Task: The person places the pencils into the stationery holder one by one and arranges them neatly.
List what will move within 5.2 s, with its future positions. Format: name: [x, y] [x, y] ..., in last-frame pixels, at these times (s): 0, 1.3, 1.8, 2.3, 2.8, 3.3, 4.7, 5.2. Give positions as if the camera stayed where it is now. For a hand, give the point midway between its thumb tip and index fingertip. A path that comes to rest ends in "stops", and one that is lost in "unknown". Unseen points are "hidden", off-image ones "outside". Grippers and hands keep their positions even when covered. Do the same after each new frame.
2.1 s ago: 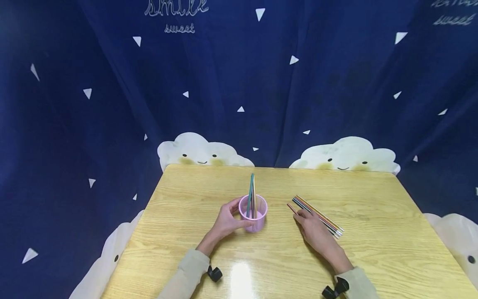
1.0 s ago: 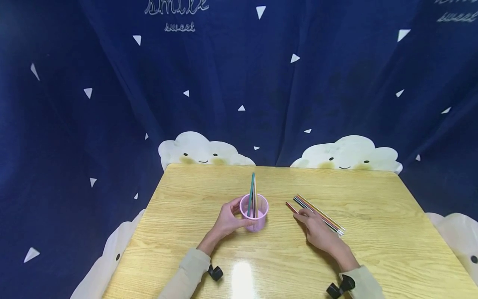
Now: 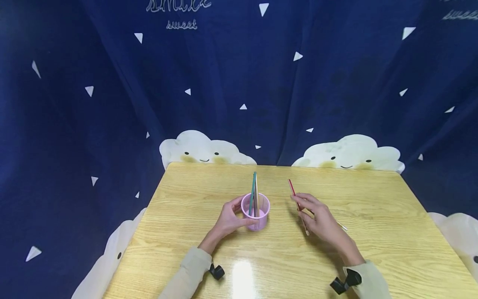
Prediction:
red striped pencil: [299, 207] [273, 181] [266, 189] [262, 195] stops
right hand: [297, 205] [274, 184] [267, 191] [264, 195] [262, 196] [270, 198] [301, 211] [303, 211]

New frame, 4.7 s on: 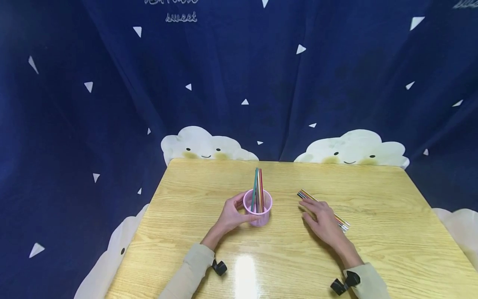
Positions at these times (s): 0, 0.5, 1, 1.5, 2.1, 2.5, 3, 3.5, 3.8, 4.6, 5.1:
dark blue striped pencil: [319, 212] [319, 212] [318, 212] [312, 213] [312, 215] [310, 214] [309, 214] [310, 214] [309, 215] [307, 209] [307, 207]

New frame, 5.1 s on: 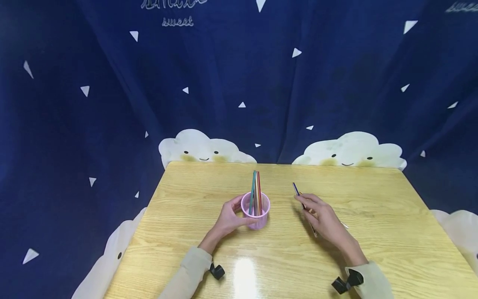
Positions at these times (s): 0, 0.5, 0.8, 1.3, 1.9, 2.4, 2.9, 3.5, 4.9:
dark blue striped pencil: [304, 209] [295, 199] [287, 192] [276, 182] [268, 186] [263, 193] stops
right hand: [300, 203] [293, 194] [287, 188] [277, 181] [269, 184] [264, 191] [263, 192] [263, 194] [305, 206]

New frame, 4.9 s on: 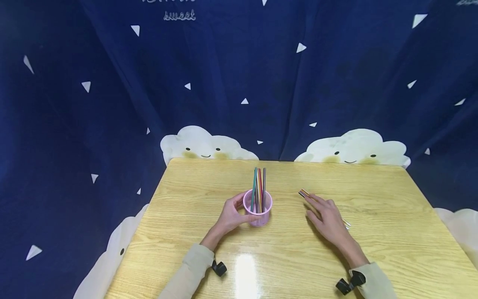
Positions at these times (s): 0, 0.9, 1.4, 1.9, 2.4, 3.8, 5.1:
black pencil: [321, 210] [320, 212] [312, 212] [312, 212] [310, 212] [304, 204] [280, 178]
right hand: [308, 204] [310, 210] [306, 213] [306, 213] [308, 214] [303, 199] [282, 177]

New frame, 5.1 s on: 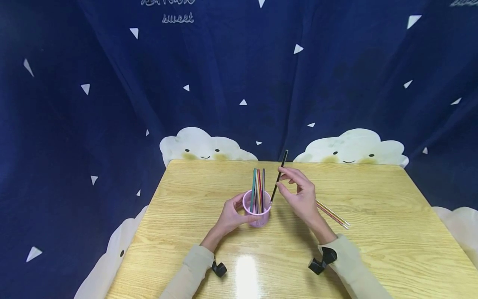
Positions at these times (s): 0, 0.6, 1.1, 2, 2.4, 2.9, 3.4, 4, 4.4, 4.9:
black pencil: [279, 178] [269, 187] [267, 192] stops
pinkish-red striped pencil: [324, 210] [324, 210] [324, 210] [324, 210] [324, 210] [324, 210] [324, 210] [316, 209] stops
right hand: [281, 177] [272, 188] [267, 194] [287, 197] [298, 199] [308, 202] [309, 206] stops

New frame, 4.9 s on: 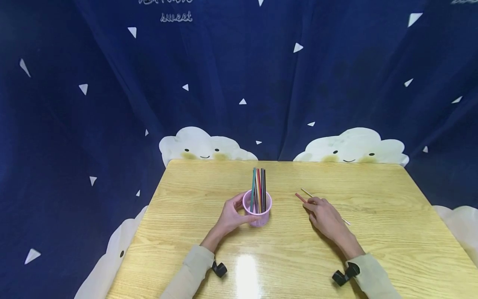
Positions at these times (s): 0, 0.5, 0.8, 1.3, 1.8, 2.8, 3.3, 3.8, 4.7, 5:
pinkish-red striped pencil: [313, 209] [313, 209] [313, 209] [313, 209] [313, 209] [302, 190] [288, 179] [275, 175] [269, 189] [267, 188]
right hand: [308, 208] [307, 207] [308, 207] [309, 208] [310, 209] [303, 186] [292, 174] [278, 172] [271, 189] [270, 190]

